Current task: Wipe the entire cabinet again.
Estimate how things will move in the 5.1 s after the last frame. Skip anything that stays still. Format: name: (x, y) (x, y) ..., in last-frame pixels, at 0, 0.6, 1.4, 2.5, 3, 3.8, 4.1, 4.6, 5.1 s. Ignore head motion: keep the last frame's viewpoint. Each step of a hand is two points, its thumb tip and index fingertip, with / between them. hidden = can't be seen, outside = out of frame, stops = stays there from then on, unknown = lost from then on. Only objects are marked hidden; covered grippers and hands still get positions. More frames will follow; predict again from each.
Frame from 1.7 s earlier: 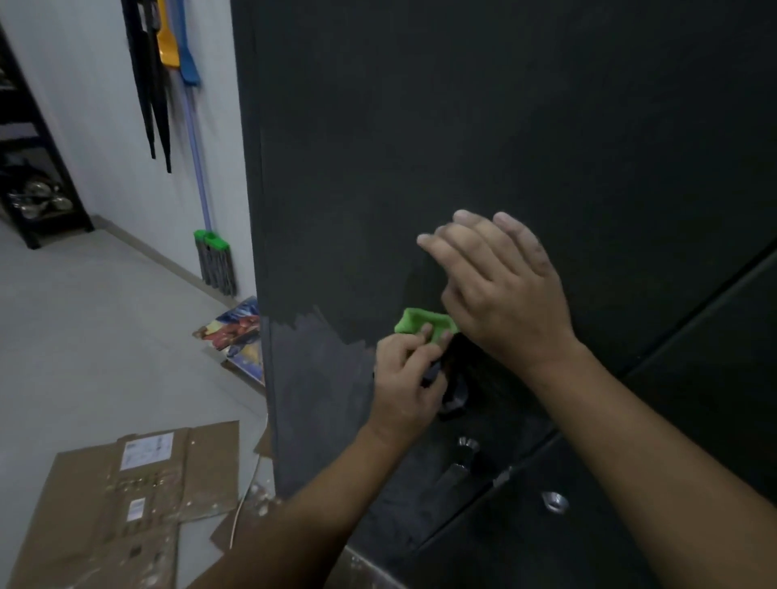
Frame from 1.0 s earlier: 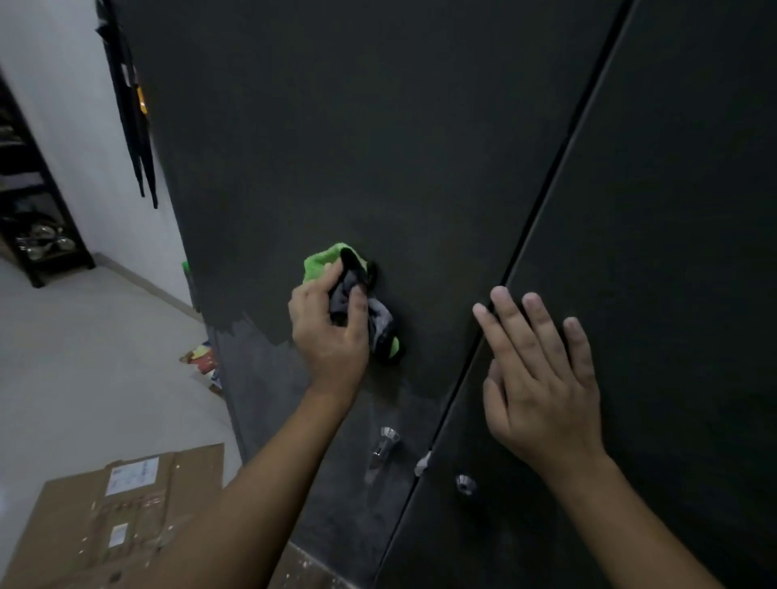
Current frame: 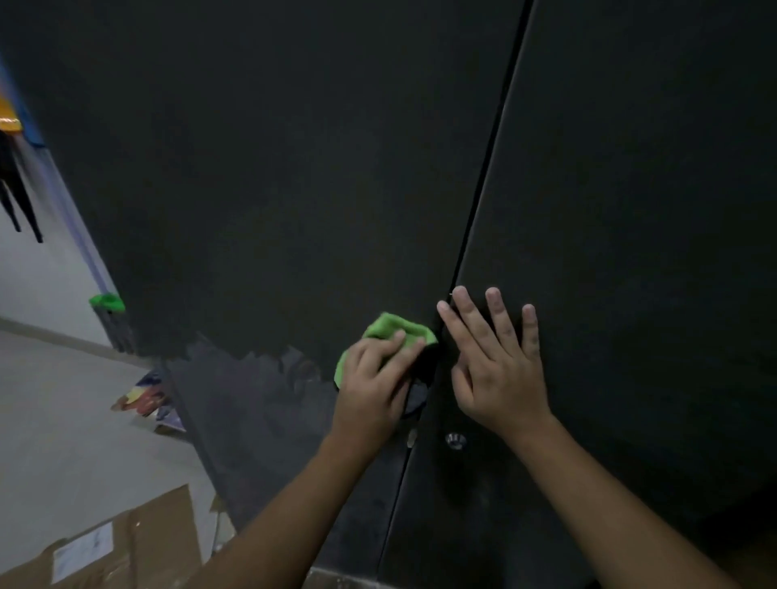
green and grey cleaning cloth: (398, 338) (376, 360) (386, 399) (411, 454) (391, 480) (360, 471) (337, 435) (357, 399) (301, 375)
left hand: (406, 360)/(414, 333) (374, 371)/(383, 351) (372, 397)/(394, 375) (407, 457)/(400, 433) (385, 483)/(387, 461) (355, 467)/(354, 450) (335, 437)/(326, 419) (358, 414)/(362, 397) (283, 375)/(269, 355)
right hand: (464, 350)/(449, 297) (455, 360)/(441, 316) (470, 386)/(472, 353) (464, 398)/(466, 362) (463, 401)/(465, 365) stops

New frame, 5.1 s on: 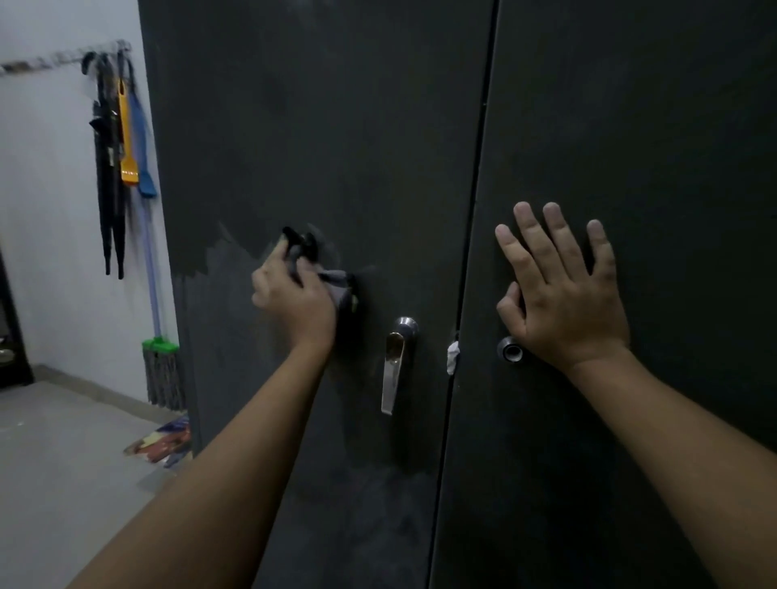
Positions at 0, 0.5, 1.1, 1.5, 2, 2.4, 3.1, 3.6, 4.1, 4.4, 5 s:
green and grey cleaning cloth: (321, 274) (315, 237) (228, 290) (239, 252) (204, 317) (212, 244) (243, 368) (280, 350) (281, 319) (313, 382) (309, 395)
left hand: (300, 261)/(288, 242) (310, 241)/(307, 215) (212, 279)/(208, 262) (231, 244)/(226, 218) (201, 314)/(181, 291) (191, 226)/(185, 210) (231, 354)/(215, 339) (274, 354)/(280, 324) (280, 328)/(281, 295) (311, 416)/(327, 385) (308, 410)/(314, 377)
right hand: (516, 282)/(513, 221) (413, 288)/(399, 256) (346, 300)/(343, 238) (356, 293)/(344, 243) stops

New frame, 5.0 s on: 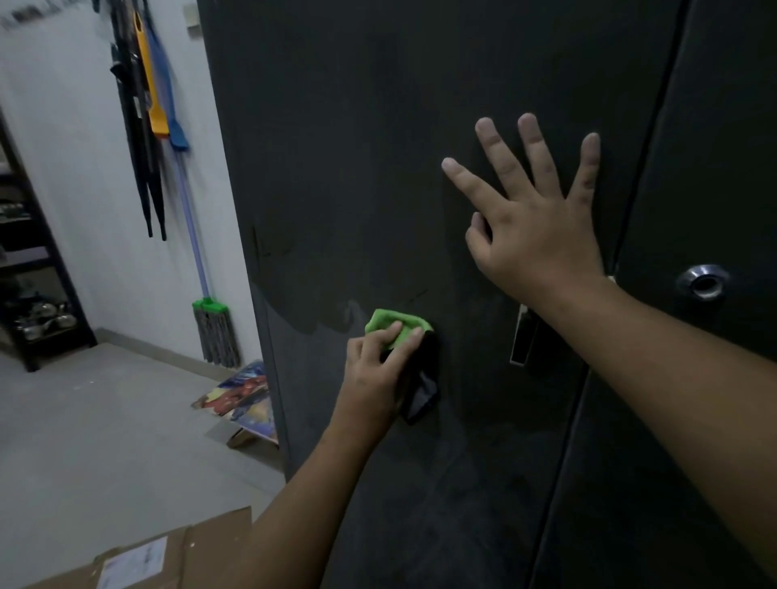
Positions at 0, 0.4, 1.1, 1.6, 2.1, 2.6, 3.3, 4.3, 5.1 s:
green and grey cleaning cloth: (407, 346) (317, 332) (313, 310) (298, 367) (366, 311) (472, 314) (472, 366) (477, 380) (541, 436)
left hand: (406, 363)/(412, 327) (296, 319)/(289, 303) (297, 296)/(288, 276) (283, 360)/(275, 352) (361, 302)/(346, 282) (488, 349)/(505, 310) (474, 403)/(490, 364) (471, 381)/(469, 349) (532, 430)/(528, 400)
right hand: (479, 215)/(456, 155) (478, 218)/(457, 154) (475, 221)/(458, 156) (476, 223)/(457, 157) (482, 220)/(457, 165) (502, 206)/(458, 172) (513, 313)/(514, 265) (543, 315)/(537, 266) (605, 512)/(630, 464)

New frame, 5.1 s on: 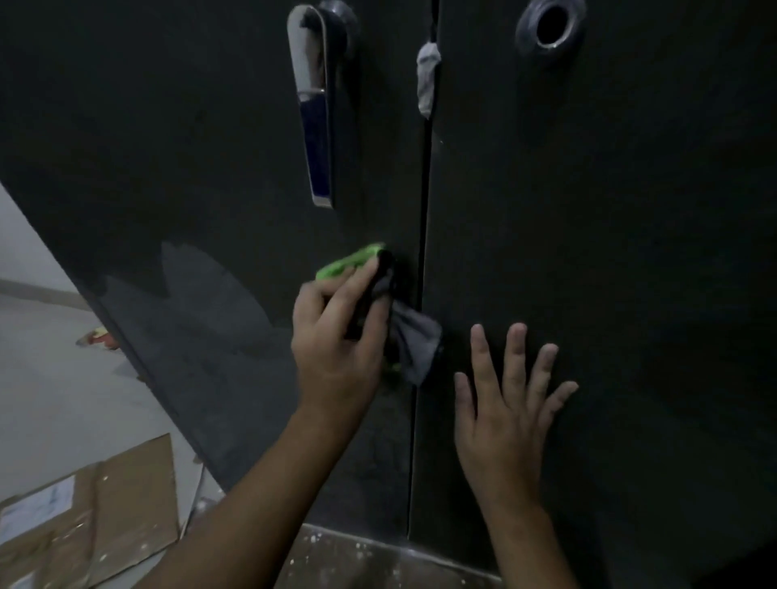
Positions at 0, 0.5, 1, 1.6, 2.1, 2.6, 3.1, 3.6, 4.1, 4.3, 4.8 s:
green and grey cleaning cloth: (382, 304) (391, 355) (451, 312) (619, 328) outside (729, 116) (457, 239) outside outside outside outside
left hand: (374, 299)/(363, 262) (398, 366)/(402, 333) (449, 320)/(456, 282) (618, 393)/(634, 325) (535, 395)/(566, 314) (534, 381)/(581, 300) (338, 348)/(317, 263) (335, 111)/outside (316, 139)/(318, 96) (317, 138)/(318, 100) (265, 195)/(266, 174)
right hand: (462, 379)/(486, 323) (461, 375)/(485, 324) (494, 402)/(522, 336) (573, 380)/(642, 336) outside (661, 200)/(734, 109) (489, 289)/(447, 250) outside outside outside (419, 36)/outside

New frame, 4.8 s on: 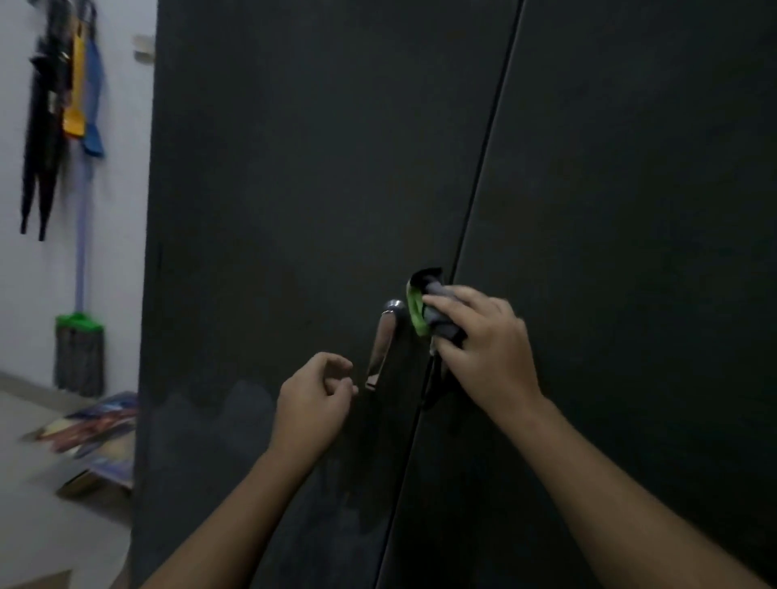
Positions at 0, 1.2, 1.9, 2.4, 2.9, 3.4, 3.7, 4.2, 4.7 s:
green and grey cleaning cloth: (432, 311) (315, 510) (271, 428) (255, 427) (266, 474) (184, 444) (173, 499) (246, 409) (166, 439)
left hand: (348, 380)/(354, 372) (324, 508)/(306, 490) (264, 413)/(259, 396) (261, 431)/(253, 404) (267, 478)/(273, 451) (175, 431)/(158, 408) (153, 485)/(129, 473) (249, 429)/(255, 397) (155, 436)/(140, 411)
right hand: (439, 336)/(429, 294) (364, 529)/(320, 516) (352, 446)/(337, 411) (350, 445)/(335, 409) (342, 462)/(324, 419) (342, 462)/(323, 419) (340, 465)/(323, 419) stops

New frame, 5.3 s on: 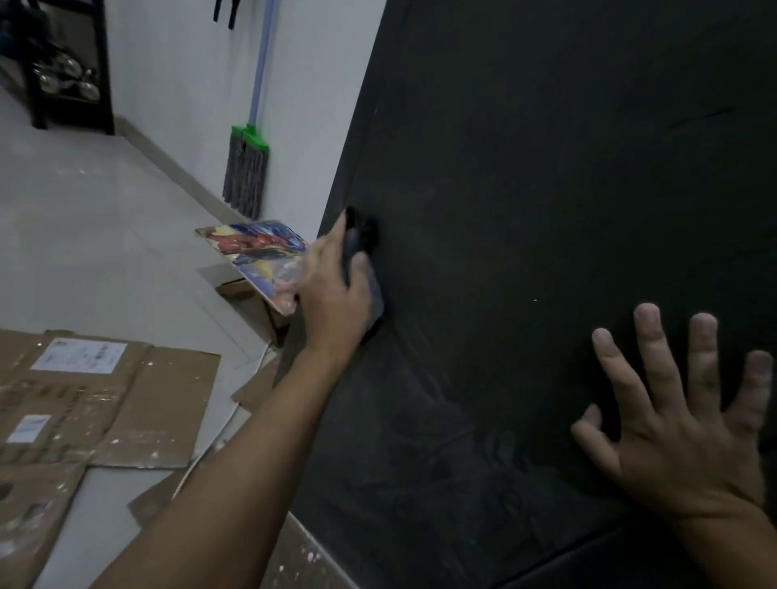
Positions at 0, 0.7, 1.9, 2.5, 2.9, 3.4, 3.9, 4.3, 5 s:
green and grey cleaning cloth: (361, 267) (353, 308) (496, 371) (559, 527) (576, 510) (569, 546) (453, 447) (366, 375) (462, 477)
left hand: (357, 251)/(337, 211) (351, 314)/(341, 284) (505, 384)/(502, 344) (559, 561)/(596, 532) (572, 521)/(588, 492) (560, 553)/(596, 547) (455, 454)/(463, 426) (361, 359)/(337, 349) (456, 510)/(488, 483)
right hand: (590, 404)/(605, 318) (591, 401)/(606, 316) (613, 402)/(596, 344) (685, 542)/(716, 482) (670, 567)/(707, 515) (656, 577)/(712, 523) (605, 549)/(684, 503) (545, 533)/(585, 469) (512, 491)/(553, 434)

